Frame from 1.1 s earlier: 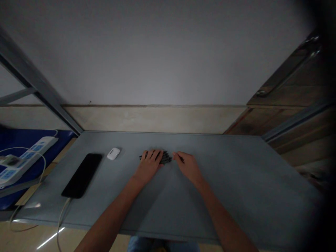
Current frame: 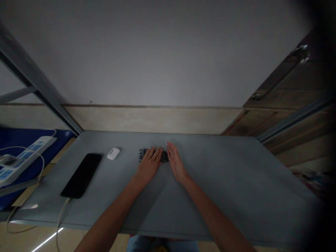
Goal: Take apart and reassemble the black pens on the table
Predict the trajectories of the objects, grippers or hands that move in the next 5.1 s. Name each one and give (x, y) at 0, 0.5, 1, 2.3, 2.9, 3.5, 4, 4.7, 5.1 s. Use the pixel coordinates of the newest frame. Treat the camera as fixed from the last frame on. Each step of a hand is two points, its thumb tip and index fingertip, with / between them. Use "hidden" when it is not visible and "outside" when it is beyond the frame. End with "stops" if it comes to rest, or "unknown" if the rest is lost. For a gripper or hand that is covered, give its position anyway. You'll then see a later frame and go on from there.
black click pen: hidden hidden hidden (167, 161) (164, 162) (164, 159) (165, 159) (165, 159) (154, 156)
pen grip and tip section: hidden hidden hidden hidden (174, 162) (175, 159) (174, 158) (177, 158) (181, 148)
left hand: (160, 162)/(163, 151) (161, 162)/(164, 153) (162, 165)/(160, 161) (165, 163)/(162, 161) (163, 162)/(160, 166) (162, 160)/(160, 162) (163, 161)/(163, 161) (164, 161)/(162, 161) (158, 154)/(157, 155)
right hand: (176, 149)/(168, 142) (182, 149)/(174, 144) (183, 149)/(174, 146) (169, 158)/(171, 168) (167, 162)/(166, 167) (168, 160)/(166, 159) (168, 159)/(166, 158) (171, 156)/(169, 160) (183, 148)/(178, 148)

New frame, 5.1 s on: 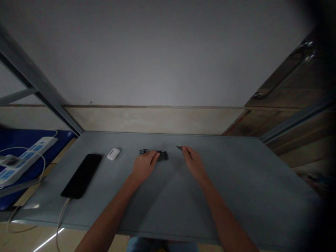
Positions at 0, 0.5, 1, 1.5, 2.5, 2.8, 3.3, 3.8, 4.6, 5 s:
pen grip and tip section: (181, 148) (171, 152) (171, 158) stops
left hand: (158, 155)/(156, 156) (158, 154)/(155, 158) (164, 160)/(157, 165) (156, 151)/(154, 159) (153, 152)/(152, 160) stops
right hand: (183, 149)/(178, 148) (175, 153)/(175, 151) (172, 154)/(173, 164) (174, 153)/(174, 162) (174, 152)/(173, 158) (173, 153)/(172, 160) (172, 154)/(171, 159) (173, 154)/(171, 158) (173, 154)/(172, 152) (175, 152)/(173, 152)

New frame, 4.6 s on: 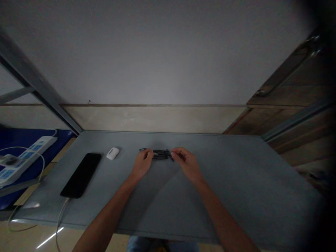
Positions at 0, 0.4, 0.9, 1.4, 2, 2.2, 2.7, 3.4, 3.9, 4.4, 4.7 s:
right hand: (173, 153)/(172, 152) (175, 151)/(174, 151) (176, 150)/(175, 158) (173, 153)/(172, 155) (174, 152)/(172, 154) (176, 151)/(174, 161) (175, 152)/(173, 161) (171, 154)/(169, 159) (175, 152)/(173, 155) (174, 152)/(173, 159) (175, 152)/(172, 155)

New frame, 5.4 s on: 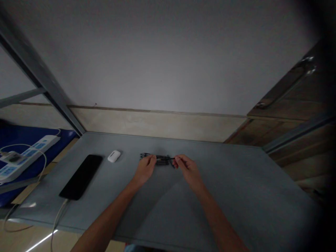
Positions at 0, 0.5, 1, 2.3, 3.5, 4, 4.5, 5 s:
black click pen: (153, 159) (154, 159) (162, 166) (160, 163) (161, 166) (165, 167) stops
pen grip and tip section: (172, 164) (172, 164) (171, 165) (177, 155) (171, 162) hidden hidden hidden
left hand: (155, 156)/(155, 165) (156, 158)/(157, 165) (165, 168)/(165, 168) (162, 164)/(161, 164) (165, 168)/(163, 164) (168, 170)/(167, 167) stops
right hand: (176, 156)/(174, 163) (178, 156)/(176, 163) (169, 162)/(169, 168) (183, 154)/(183, 152) (171, 162)/(170, 160) (170, 161)/(174, 173) stops

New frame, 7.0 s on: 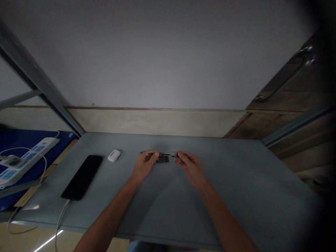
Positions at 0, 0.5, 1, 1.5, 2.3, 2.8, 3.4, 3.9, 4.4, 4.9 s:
black click pen: (165, 155) (176, 160) (190, 158) (187, 159) (187, 159) (190, 159) (188, 159) (189, 157) (188, 159) (187, 159)
left hand: (158, 153)/(160, 155) (171, 169)/(168, 176) (167, 169)/(163, 175) stops
right hand: (179, 153)/(176, 155) (188, 149)/(181, 160) (207, 146)/(203, 158) (205, 146)/(198, 156) (203, 147)/(198, 157) (205, 147)/(201, 155) (204, 149)/(201, 158) (207, 149)/(202, 158) (205, 150)/(202, 159) (205, 150)/(202, 159)

